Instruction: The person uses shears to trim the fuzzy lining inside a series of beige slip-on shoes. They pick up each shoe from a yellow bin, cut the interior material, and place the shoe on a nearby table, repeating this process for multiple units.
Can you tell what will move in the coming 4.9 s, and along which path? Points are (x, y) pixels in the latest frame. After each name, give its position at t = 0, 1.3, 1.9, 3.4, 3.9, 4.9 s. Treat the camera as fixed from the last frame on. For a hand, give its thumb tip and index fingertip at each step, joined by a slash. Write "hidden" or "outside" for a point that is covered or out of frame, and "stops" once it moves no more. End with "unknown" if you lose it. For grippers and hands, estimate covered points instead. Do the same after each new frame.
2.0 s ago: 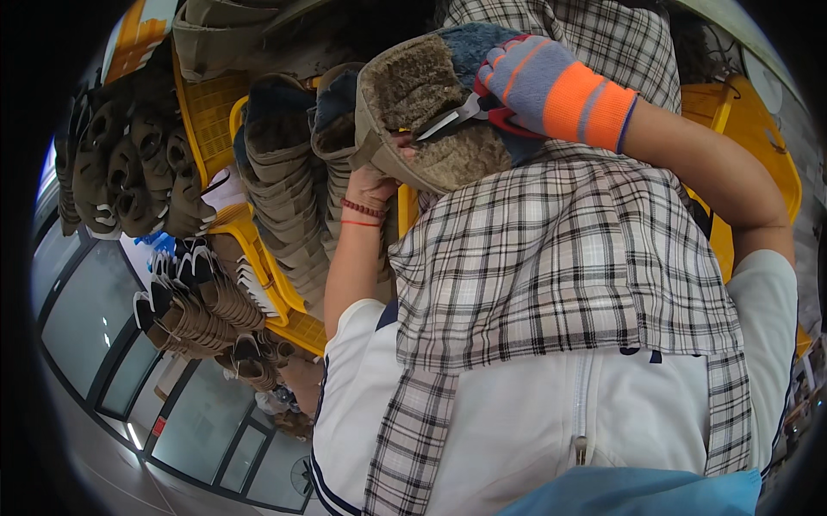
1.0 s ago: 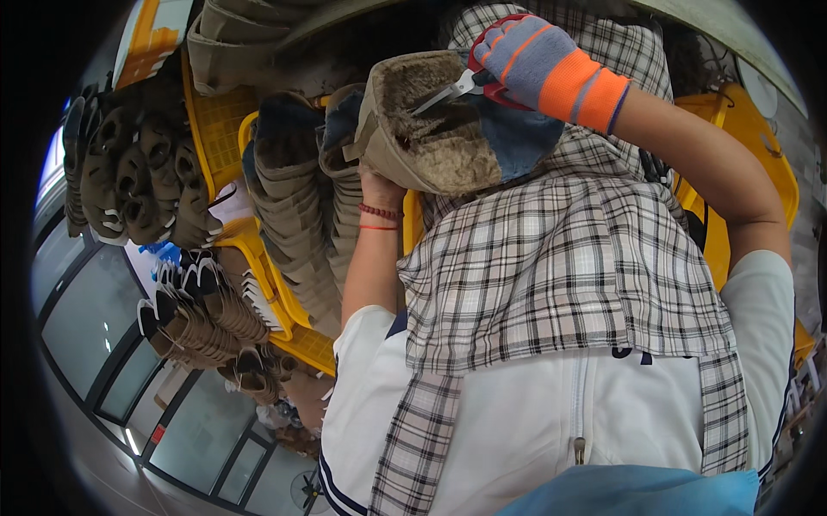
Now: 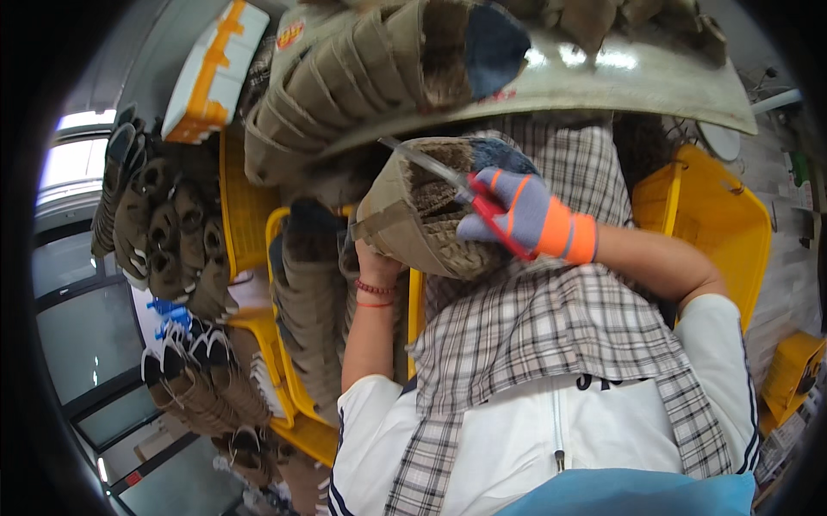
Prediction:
red-handled shears: (470, 191) (501, 23) (671, 13) (475, 209) (481, 204) (492, 248)
beige fur-lined shoe: (433, 209) (487, 40) (494, 54) stops
beige fur-lined shoe: hidden outside (634, 35) (458, 236) (460, 236) (461, 253)
left hand: (369, 210)/(385, 191) (387, 23)/(361, 12) (411, 65)/(404, 42) (404, 239)/(412, 229) (409, 242)/(413, 232) (427, 285)/(427, 269)
right hand: (463, 224)/(468, 187) (478, 28)/(479, 38) (646, 25)/outside (504, 206)/(501, 185) (512, 201)/(506, 179) (521, 244)/(513, 219)

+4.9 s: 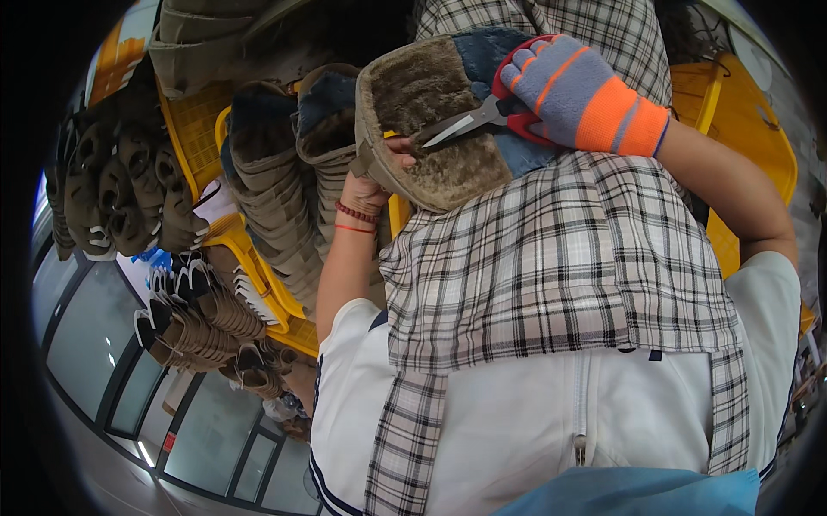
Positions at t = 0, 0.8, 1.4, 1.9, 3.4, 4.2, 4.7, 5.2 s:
red-handled shears: (490, 112) (516, 60) outside hidden hidden (514, 40) (448, 57) (448, 53)
beige fur-lined shoe: (446, 119) (449, 110) (528, 22) hidden hidden hidden hidden hidden
left hand: (403, 161)/(402, 140) (393, 147)/(396, 130) (419, 41)/(436, 28) unknown
right hand: (531, 110)/(520, 77) (537, 69)/(535, 38) (541, 48)/(546, 25) unknown

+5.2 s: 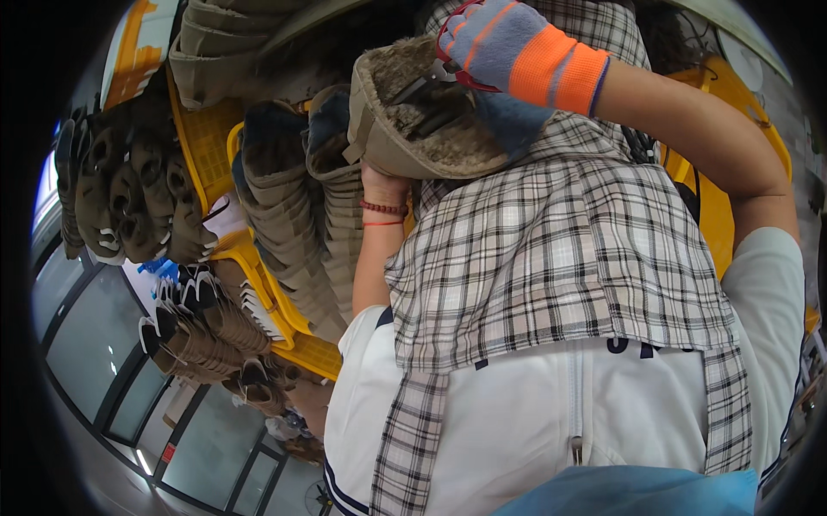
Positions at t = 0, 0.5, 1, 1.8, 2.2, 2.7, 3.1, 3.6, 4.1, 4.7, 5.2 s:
red-handled shears: (446, 72) (477, 89) (483, 112) (473, 111) (510, 71) hidden hidden hidden hidden (467, 81) (477, 83)
beige fur-lined shoe: (437, 111) (438, 115) (432, 119) (434, 121) (449, 78) outside outside outside stops
beige fur-lined shoe: hidden hidden hidden hidden hidden hidden hidden hidden hidden (444, 132) (448, 113)
left hand: (377, 123)/(386, 120) (401, 163)/(406, 158) (404, 173)/(401, 157) (403, 171)/(402, 158) (390, 132)/(394, 109) unknown
right hand: (474, 65)/(479, 49) (509, 91)/(502, 65) (516, 106)/(507, 81) (508, 110)/(499, 82) (517, 94)/(509, 64) outside unknown

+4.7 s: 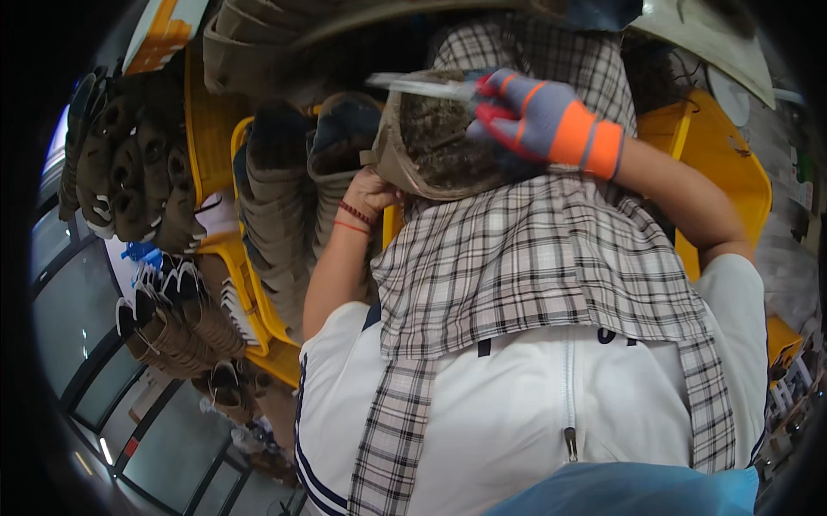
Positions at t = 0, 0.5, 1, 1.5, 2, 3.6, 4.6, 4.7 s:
red-handled shears: (472, 94) (479, 101) (469, 97) (485, 89) (490, 111) (504, 30) outside outside
beige fur-lined shoe: (446, 135) (450, 124) (452, 125) (453, 126) (456, 128) (519, 68) outside outside
left hand: (399, 167)/(398, 160) (398, 154)/(401, 149) (396, 152)/(405, 145) (392, 158)/(400, 148) (407, 153)/(402, 157) (432, 85)/(444, 67) outside outside
right hand: (481, 124)/(482, 100) (506, 105)/(504, 84) (500, 96)/(497, 74) (507, 99)/(507, 76) (511, 118)/(512, 101) (495, 81)/(508, 52) outside outside

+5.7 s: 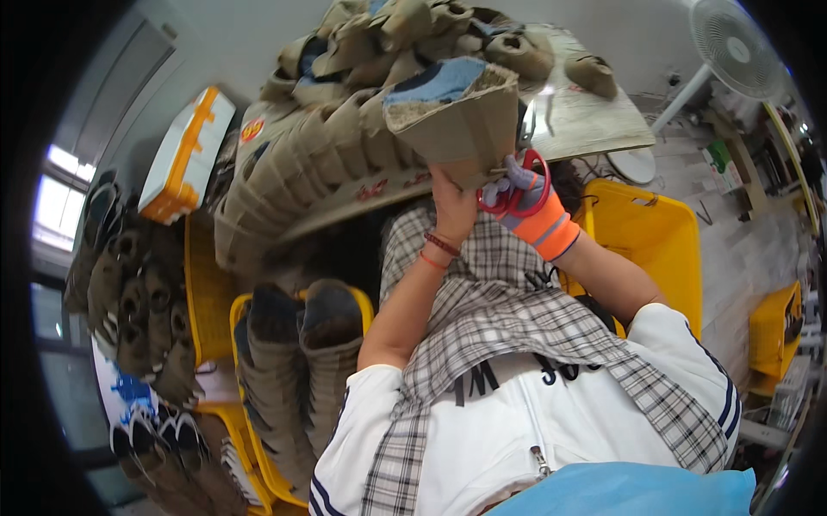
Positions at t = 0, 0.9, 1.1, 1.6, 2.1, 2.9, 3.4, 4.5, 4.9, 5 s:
red-handled shears: (523, 157) (437, 257) (423, 275) (417, 279) (421, 273) (429, 303) (427, 307) (428, 292) (482, 213) (485, 211)
beige fur-lined shoe: (459, 119) (402, 305) (409, 315) (411, 316) (411, 312) (405, 319) (406, 315) (403, 316) (410, 292) (444, 277)
left hand: (470, 178)/(442, 148) (358, 315)/(378, 305) (360, 318)/(378, 308) (361, 317)/(361, 310) (365, 341)/(375, 337) (379, 358)/(380, 346) (375, 354)/(379, 345) (371, 354)/(373, 344) (369, 302)/(371, 295) (395, 286)/(394, 283)
right hand: (517, 153)/(508, 160) (452, 264)/(446, 242) (446, 271)/(434, 252) (437, 270)/(438, 257) (442, 274)/(447, 260) (454, 297)/(442, 275) (454, 308)/(444, 282) (453, 308)/(467, 283) (471, 227)/(472, 235) (482, 225)/(474, 233)

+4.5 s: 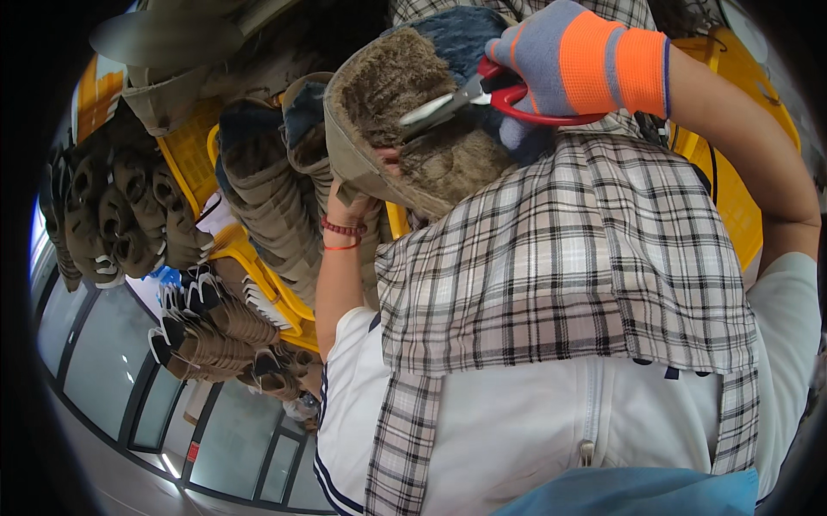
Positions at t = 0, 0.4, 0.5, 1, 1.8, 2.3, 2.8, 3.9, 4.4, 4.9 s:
red-handled shears: (476, 92) outside outside outside (701, 141) (691, 137) (682, 119) (674, 109) (671, 100) (673, 95)
beige fur-lined shoe: (426, 114) (447, 101) (512, 74) (574, 55) (597, 64) (596, 59) stops
left hand: (380, 169)/(383, 149) (359, 123)/(363, 106) (410, 88)/(408, 79) (555, 62)/(564, 58) (589, 76)/(587, 64) (572, 69)/(584, 55) (568, 79)/(570, 59) (573, 82)/(574, 61) stops
right hand: (521, 132)/(548, 85) outside/(567, 10) (595, 3)/(570, 9) (621, 6)/outside (691, 184)/(724, 170) (684, 197)/(722, 161) (679, 173)/(713, 138) (675, 150)/(701, 112) (684, 128)/(698, 105) (692, 116)/(703, 95)

